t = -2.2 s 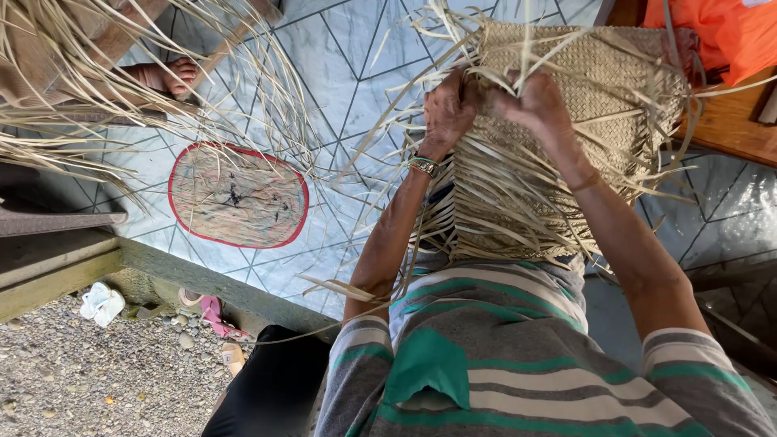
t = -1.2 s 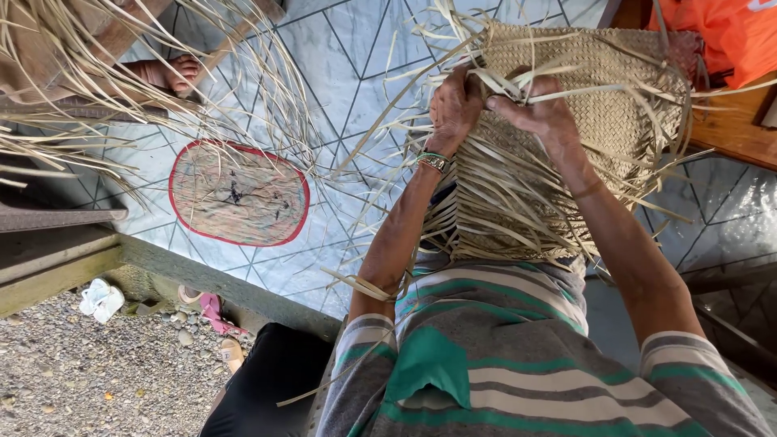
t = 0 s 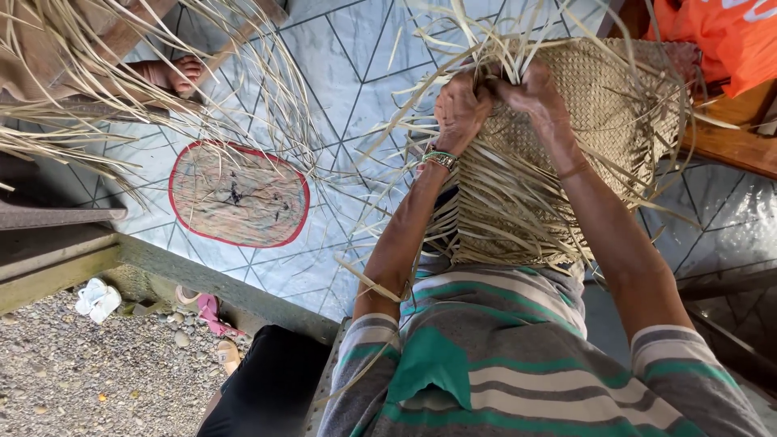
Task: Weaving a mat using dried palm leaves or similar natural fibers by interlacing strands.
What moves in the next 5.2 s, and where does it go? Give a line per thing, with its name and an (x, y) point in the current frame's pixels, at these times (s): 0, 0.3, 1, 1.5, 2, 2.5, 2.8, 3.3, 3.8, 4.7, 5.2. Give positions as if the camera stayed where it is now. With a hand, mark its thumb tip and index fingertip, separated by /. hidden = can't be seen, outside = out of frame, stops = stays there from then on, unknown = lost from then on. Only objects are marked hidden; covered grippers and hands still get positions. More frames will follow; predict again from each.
partly woven palm-leaf mat: (561, 152) (563, 153) (566, 156) (573, 153) (573, 148) (573, 148) (573, 145) (660, 96) (652, 133) (630, 171) (626, 176)
left hand: (478, 88)/(481, 89) (482, 85)/(481, 91) (493, 88)/(486, 94) (489, 87)/(480, 81) (489, 77)/(483, 85) (488, 79)/(483, 81) (504, 67)/(504, 69) (533, 22)/outside (508, 149)/(528, 135) (505, 165)/(506, 162) (504, 177)/(510, 167)
right hand: (512, 60)/(502, 61) (549, 78)/(514, 80) (529, 114)/(550, 100) (487, 98)/(488, 75) (632, 151)/(636, 159) (688, 155)/(670, 162) (682, 150)/(676, 145) outside (737, 208)/(742, 199) (565, 270)/(556, 253) (510, 164)/(528, 118)

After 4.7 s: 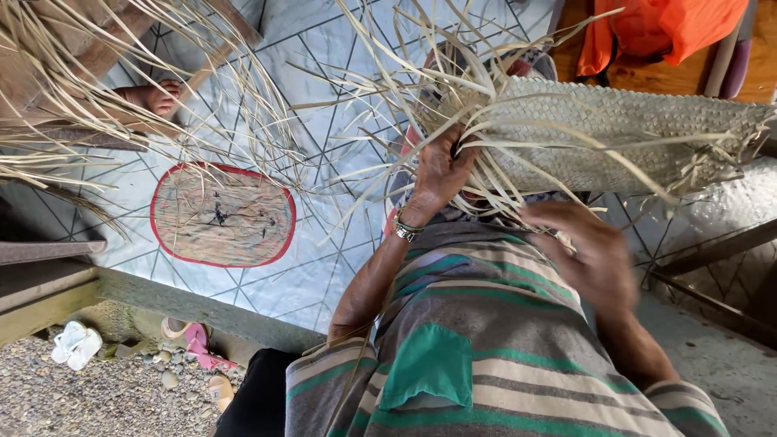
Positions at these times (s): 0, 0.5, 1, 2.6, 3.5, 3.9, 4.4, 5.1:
partly woven palm-leaf mat: (589, 136) (586, 140) (561, 142) (562, 151) (586, 150) (587, 140) (593, 145) (578, 152)
left hand: (474, 146)/(475, 143) (475, 158)/(479, 148) (487, 158)/(487, 158) (505, 166)/(501, 162) (492, 153)/(485, 159) (500, 135)/(494, 162) (487, 162)/(479, 175) (478, 175)/(481, 183)
right hand: (540, 234)/(530, 219) (478, 142)/(487, 95) (454, 16)/(451, 8) unknown

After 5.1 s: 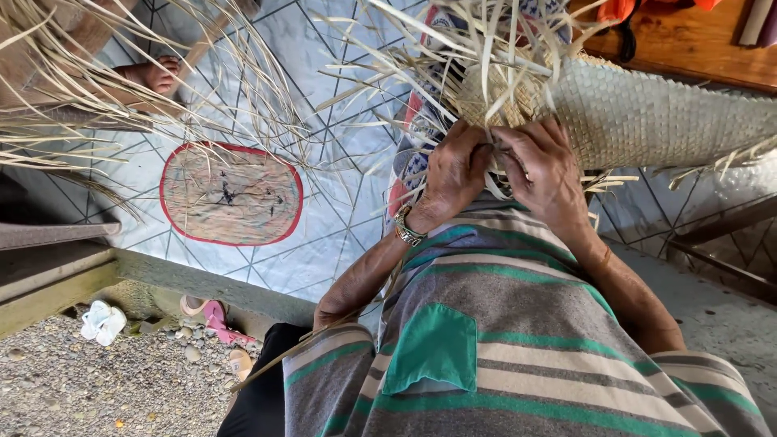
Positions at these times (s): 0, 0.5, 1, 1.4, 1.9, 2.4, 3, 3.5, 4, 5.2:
left hand: (486, 142)/(489, 150) (496, 139)/(499, 147) (506, 143)/(508, 149) (516, 156)/(517, 150) (527, 143)/(531, 139) (525, 140)/(526, 148) (536, 147)/(536, 139) (532, 150)/(538, 142) (533, 134)/(542, 127) (537, 143)/(549, 132)
right hand: (505, 151)/(494, 135) (505, 167)/(504, 170) (521, 167)/(524, 171) (561, 152)/(560, 138) (548, 141)/(555, 140) (535, 156)/(541, 152) (546, 169)/(553, 157) (566, 163)/(580, 151) (548, 152)/(554, 145) (583, 140)/(588, 126)

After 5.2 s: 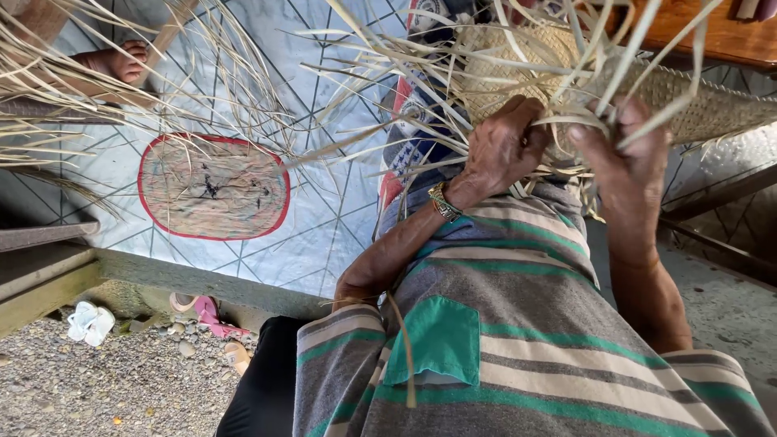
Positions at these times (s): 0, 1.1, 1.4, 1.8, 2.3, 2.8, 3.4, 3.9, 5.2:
partly woven palm-leaf mat: (589, 87) (588, 84) (587, 83) (582, 83) (583, 78) (582, 76) (574, 99) (579, 111) (594, 100)
left hand: (530, 134)/(542, 122) (532, 128)/(542, 108) (540, 130)/(549, 105) (535, 125)/(542, 123) (523, 126)/(531, 102) (517, 119)/(524, 91) (530, 124)/(528, 116) (527, 110)/(522, 119) (548, 102)/(538, 117)
right hand: (577, 129)/(582, 115) (550, 136)/(567, 119) (574, 134)/(588, 106) (583, 121)/(589, 98) (548, 113)/(544, 89) (540, 123)/(570, 82) (676, 152)/(661, 168) (764, 60)/(773, 57) (520, 162)/(526, 133)

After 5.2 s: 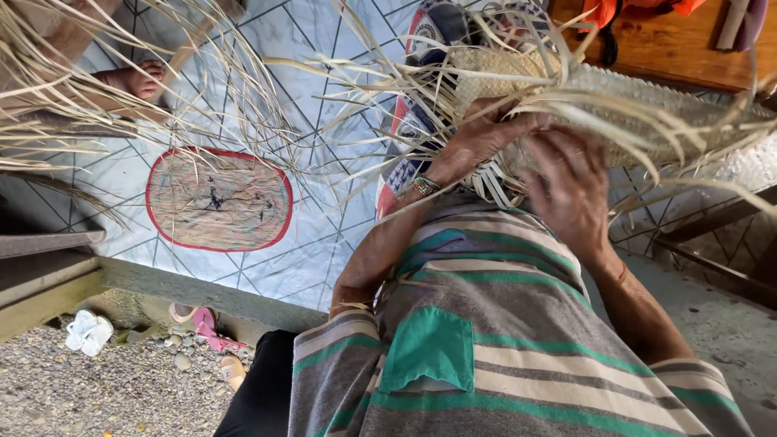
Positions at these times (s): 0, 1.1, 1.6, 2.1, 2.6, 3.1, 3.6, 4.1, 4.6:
partly woven palm-leaf mat: (583, 115) (568, 115) (567, 110) (571, 112) (572, 111) (568, 110) (571, 111) (578, 115) (579, 121)
left hand: (540, 117)/(532, 131) (488, 136)/(496, 135) (487, 134)/(503, 135) (498, 134)/(507, 142) (506, 141)/(511, 147) (513, 154)/(517, 152) (510, 138)/(526, 134) (526, 155)/(537, 145) (525, 153)/(539, 150)
right hand: (515, 173)/(519, 146) (511, 160)/(510, 147) (510, 162)/(497, 153) (518, 164)/(520, 155) (520, 164)/(517, 157) (541, 152)/(543, 131) (525, 182)/(522, 162) (534, 165)/(539, 157) (542, 178)/(545, 169)

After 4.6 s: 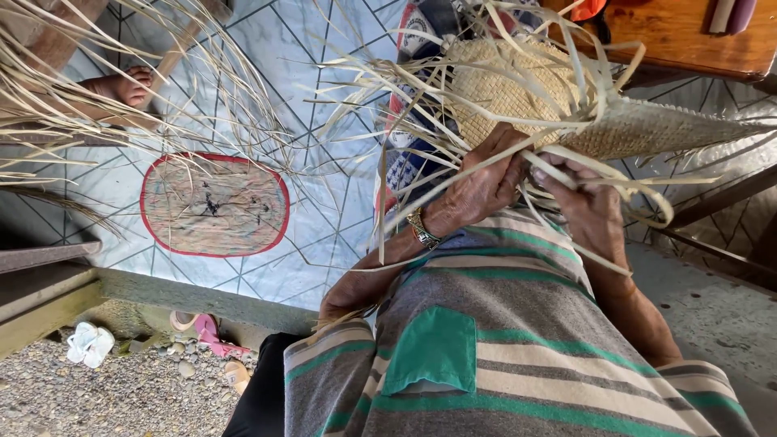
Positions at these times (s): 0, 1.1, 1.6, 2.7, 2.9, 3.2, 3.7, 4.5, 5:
partly woven palm-leaf mat: (577, 115) (581, 115) (583, 112) (583, 118) (584, 113) (583, 114) (582, 105) (578, 102) (576, 100)
left hand: (523, 150)/(537, 146) (526, 135)/(535, 135) (540, 149)/(544, 142) (525, 160)/(535, 145) (521, 158)/(537, 139) (522, 159)/(540, 141) (517, 141)/(531, 125) (522, 131)/(526, 125) (533, 140)/(531, 129)
right hand: (541, 175)/(543, 165) (542, 179)/(548, 177) (552, 158)/(556, 156) (538, 175)/(541, 170) (535, 169)/(539, 161) (543, 163)/(545, 149) (534, 135)/(543, 127) (547, 143)/(548, 139) (543, 138)/(541, 130)

